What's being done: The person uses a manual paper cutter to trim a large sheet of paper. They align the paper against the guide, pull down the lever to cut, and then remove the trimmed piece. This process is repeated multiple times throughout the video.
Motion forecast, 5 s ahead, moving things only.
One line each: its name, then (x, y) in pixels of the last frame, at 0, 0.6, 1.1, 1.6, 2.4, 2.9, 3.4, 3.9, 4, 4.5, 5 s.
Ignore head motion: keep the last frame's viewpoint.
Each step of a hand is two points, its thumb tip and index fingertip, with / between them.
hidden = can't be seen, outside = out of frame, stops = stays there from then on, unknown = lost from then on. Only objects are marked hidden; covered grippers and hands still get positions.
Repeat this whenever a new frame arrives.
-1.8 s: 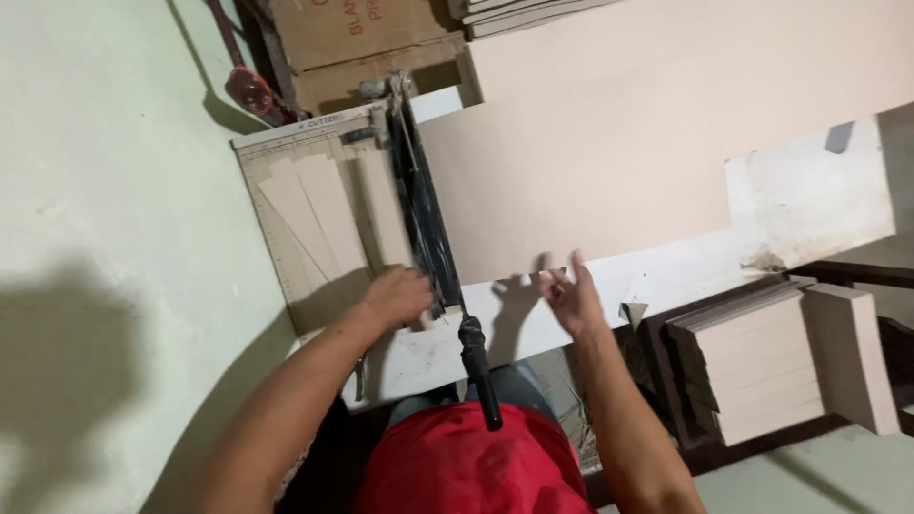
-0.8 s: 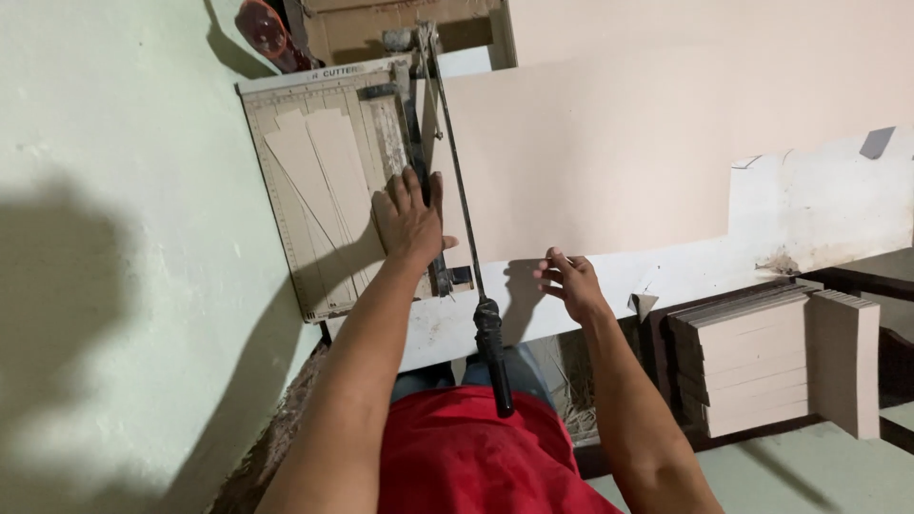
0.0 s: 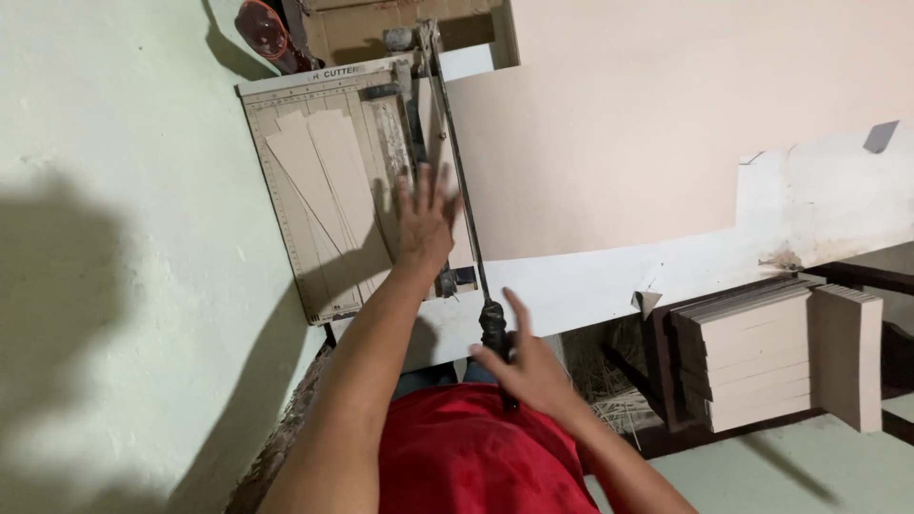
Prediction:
large beige paper sheet: (593, 154) (600, 159) (675, 136) (749, 114) (635, 162) (592, 190) (584, 154) (594, 149) stops
paper cutter lever with black handle: (476, 246) (480, 253) (480, 253) (480, 253) (480, 253) (480, 253) (480, 253) (473, 218) (473, 203) (466, 213) (478, 253)
pile of beige paper strips: (326, 186) (326, 186) (347, 179) (345, 178) (338, 190) stops
beige paper strip: (447, 171) (351, 198) hidden hidden hidden hidden hidden hidden hidden hidden hidden
beige paper strip: hidden hidden hidden hidden hidden hidden hidden hidden (451, 173) (451, 173) (389, 195)
left hand: (465, 240)/(454, 196) (387, 266)/(388, 245) (380, 205)/(330, 178) (386, 206)/(328, 201) (369, 242)/(325, 229) (420, 244)/(391, 204) (461, 242)/(443, 178) (453, 239)/(440, 177) (453, 240)/(439, 177) (454, 239)/(439, 177) (422, 274)/(420, 281)
right hand: (475, 349)/(505, 294) (597, 238)/(601, 256) unknown

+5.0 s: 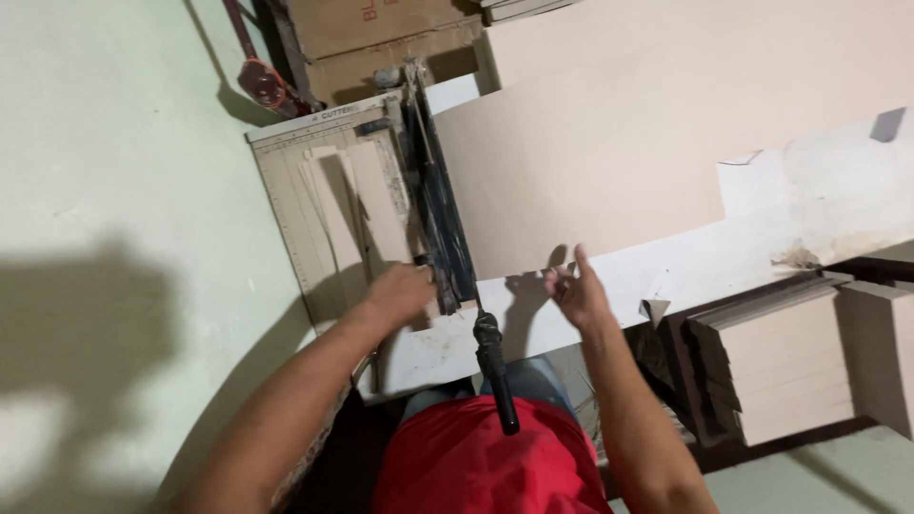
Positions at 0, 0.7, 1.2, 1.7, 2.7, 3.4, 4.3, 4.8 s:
large beige paper sheet: (578, 168) (558, 164) (563, 165) (563, 165) (563, 165) (568, 169) (545, 170) (545, 170)
paper cutter lever with black handle: (470, 274) (470, 274) (460, 228) (465, 245) (456, 226) (466, 274) (463, 251) (464, 234)
beige paper strip: (383, 221) (348, 218) hidden hidden hidden hidden hidden hidden
beige paper strip: hidden hidden (439, 190) (439, 190) (439, 190) (381, 220) (339, 223) hidden
left hand: (421, 294)/(420, 301) (452, 264)/(427, 204) (449, 263)/(430, 203) (451, 262)/(429, 202) (448, 263)/(428, 203) (409, 278)/(406, 283) (451, 266)/(430, 205) (450, 266)/(432, 206)
right hand: (572, 249)/(574, 266) (516, 262)/(517, 282) (484, 351)/(492, 308) (484, 359)/(491, 310) (488, 347)/(491, 304) (572, 246)/(582, 260) (457, 369)/(486, 298) (487, 356)/(490, 309)

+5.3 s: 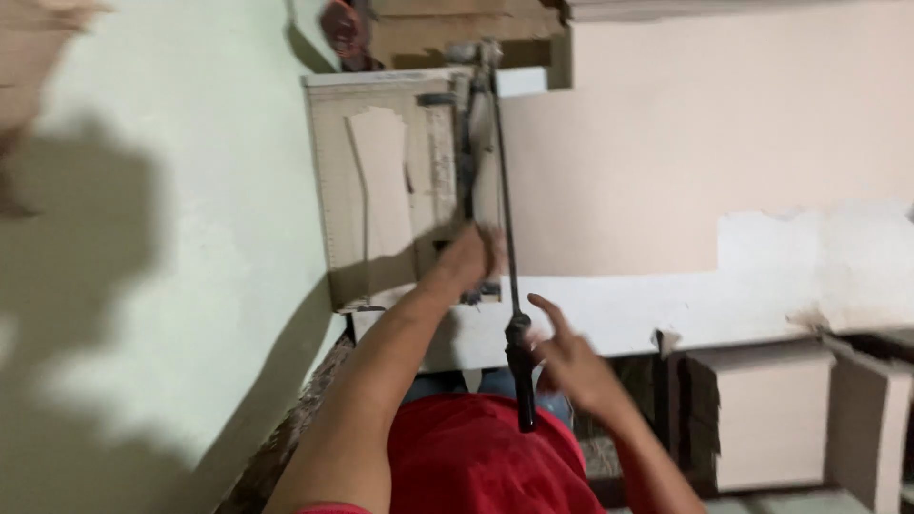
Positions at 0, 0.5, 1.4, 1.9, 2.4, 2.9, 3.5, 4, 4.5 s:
large beige paper sheet: (607, 181) (615, 187) (586, 190) (590, 183) (590, 183) (591, 208) (581, 187) stops
paper cutter lever with black handle: (511, 260) (511, 260) (511, 260) (504, 231) (509, 263) (509, 263) (511, 258) (503, 241) (505, 267)
beige paper strip: (487, 188) (391, 194) hidden hidden hidden hidden hidden hidden hidden
beige paper strip: hidden hidden hidden hidden (490, 186) (384, 195) hidden hidden hidden
beige paper strip: hidden hidden hidden hidden hidden hidden hidden (487, 186) (444, 202)
left hand: (481, 227)/(482, 230) (420, 279)/(422, 275) (486, 251)/(479, 190) (478, 258)/(475, 192) (499, 248)/(480, 198) (421, 244)/(424, 239) (479, 258)/(474, 195) (479, 259)/(481, 189) (458, 284)/(450, 289)
right hand: (528, 325)/(537, 289) (495, 254)/(492, 244) (561, 271)/(558, 283) (479, 353)/(512, 306) (524, 333)/(532, 306) (588, 280)/(589, 297) (511, 314)/(526, 290) (491, 343)/(516, 306) (592, 267)/(590, 280)

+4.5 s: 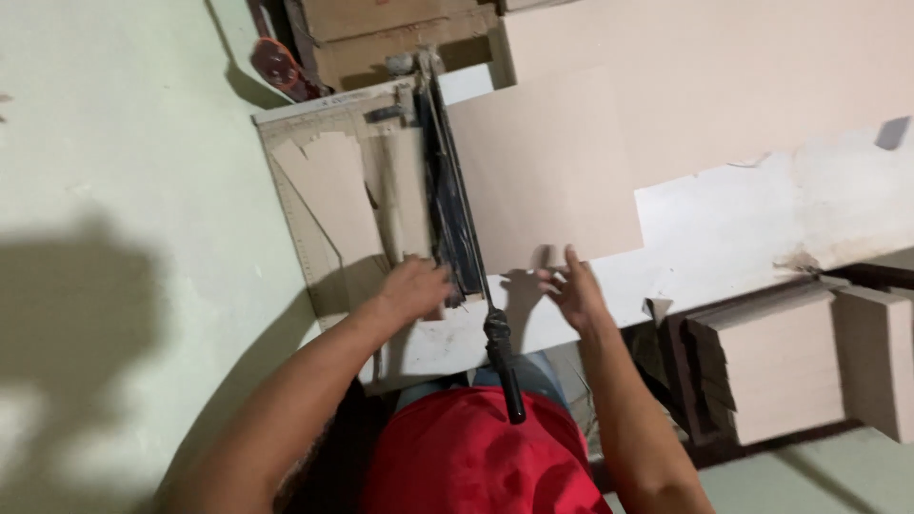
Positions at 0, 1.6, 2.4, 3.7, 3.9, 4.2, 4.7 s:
large beige paper sheet: (544, 171) (527, 173) (508, 179) (520, 172) (520, 172) (519, 189) (498, 171)
beige paper strip: hidden hidden hidden (447, 193) (418, 204) (351, 215) hidden
left hand: (438, 288)/(431, 295) (455, 224)/(465, 219) (459, 253)/(443, 198) (462, 249)/(465, 236) (452, 287)/(446, 288) (398, 269)/(400, 249) (478, 256)/(436, 193)
right hand: (566, 248)/(568, 260) (508, 309)/(508, 297) (526, 252)/(520, 271) (509, 320)/(504, 302) (541, 264)/(546, 265) (553, 263)/(555, 272) (510, 264)/(509, 286)

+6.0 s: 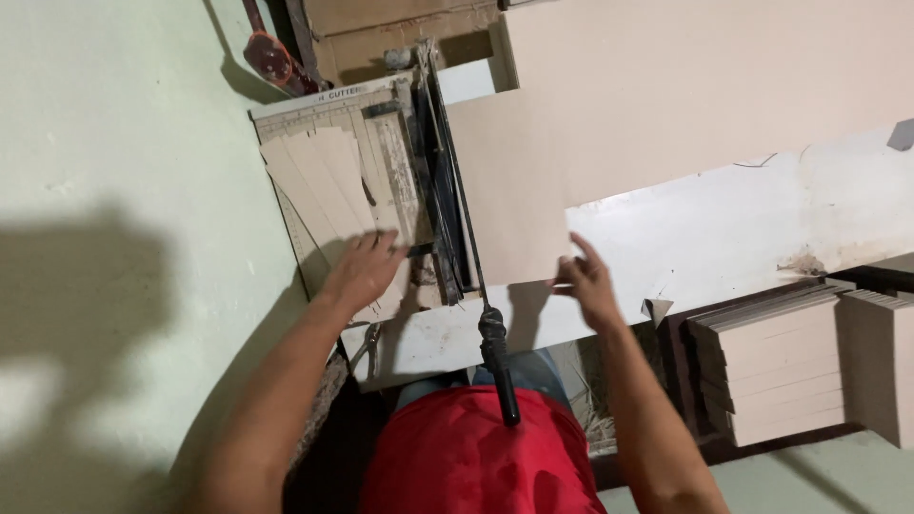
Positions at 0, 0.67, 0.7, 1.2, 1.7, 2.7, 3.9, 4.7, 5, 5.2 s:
large beige paper sheet: (507, 188) (485, 178) (485, 178) (485, 178) (488, 180) (492, 199) (480, 184) stops
paper cutter lever with black handle: (477, 261) (477, 261) (477, 261) (469, 227) (477, 259) (477, 259) (472, 233) (478, 257) stops
beige paper strip: hidden hidden hidden (446, 180) (421, 211) (355, 210) hidden hidden hidden hidden
left hand: (394, 268)/(403, 255) (451, 251)/(435, 190) (452, 251)/(435, 190) (454, 251)/(438, 186) (446, 293)/(443, 297) (419, 256)/(418, 232) (456, 257)/(440, 196) (421, 282)/(423, 286) (394, 248)/(354, 212) (385, 226)/(314, 204)
right hand: (566, 256)/(575, 232) (530, 257)/(542, 239) (517, 279)/(534, 251) (481, 342)/(495, 300) (516, 239)/(539, 223) (531, 251)/(532, 234) (473, 353)/(495, 304) (487, 243)/(519, 227) (511, 234)/(526, 220) (489, 229)/(515, 211)

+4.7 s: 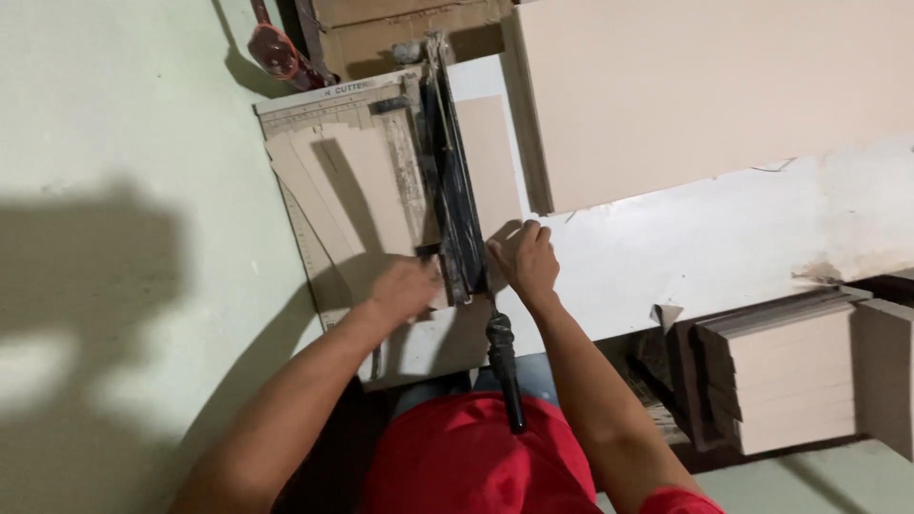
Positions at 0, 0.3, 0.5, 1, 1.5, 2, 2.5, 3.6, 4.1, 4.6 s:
large beige paper sheet: (491, 178) (495, 178) (492, 180) (478, 202) (471, 178) (489, 181) (489, 181) (501, 180) (458, 184) (453, 179)
paper cutter lever with black handle: (486, 264) (486, 264) (486, 264) (486, 264) (486, 264) (478, 225) (481, 241) (491, 261) stops
left hand: (428, 283)/(430, 286) (401, 249)/(361, 211) (392, 226)/(321, 202) (391, 224)/(347, 186) (461, 259)/(446, 195) (463, 260)/(449, 196) (466, 257)/(456, 196) (383, 226)/(322, 195) (415, 226)/(392, 181) (462, 251)/(453, 188)
right hand: (495, 245)/(529, 229) (520, 235)/(535, 222) (497, 230)/(525, 212) (500, 245)/(508, 219) (503, 231)/(503, 205) (489, 344)/(502, 303) (485, 351)/(501, 305) (511, 224)/(520, 202) (479, 226)/(482, 204) (482, 233)/(474, 213)

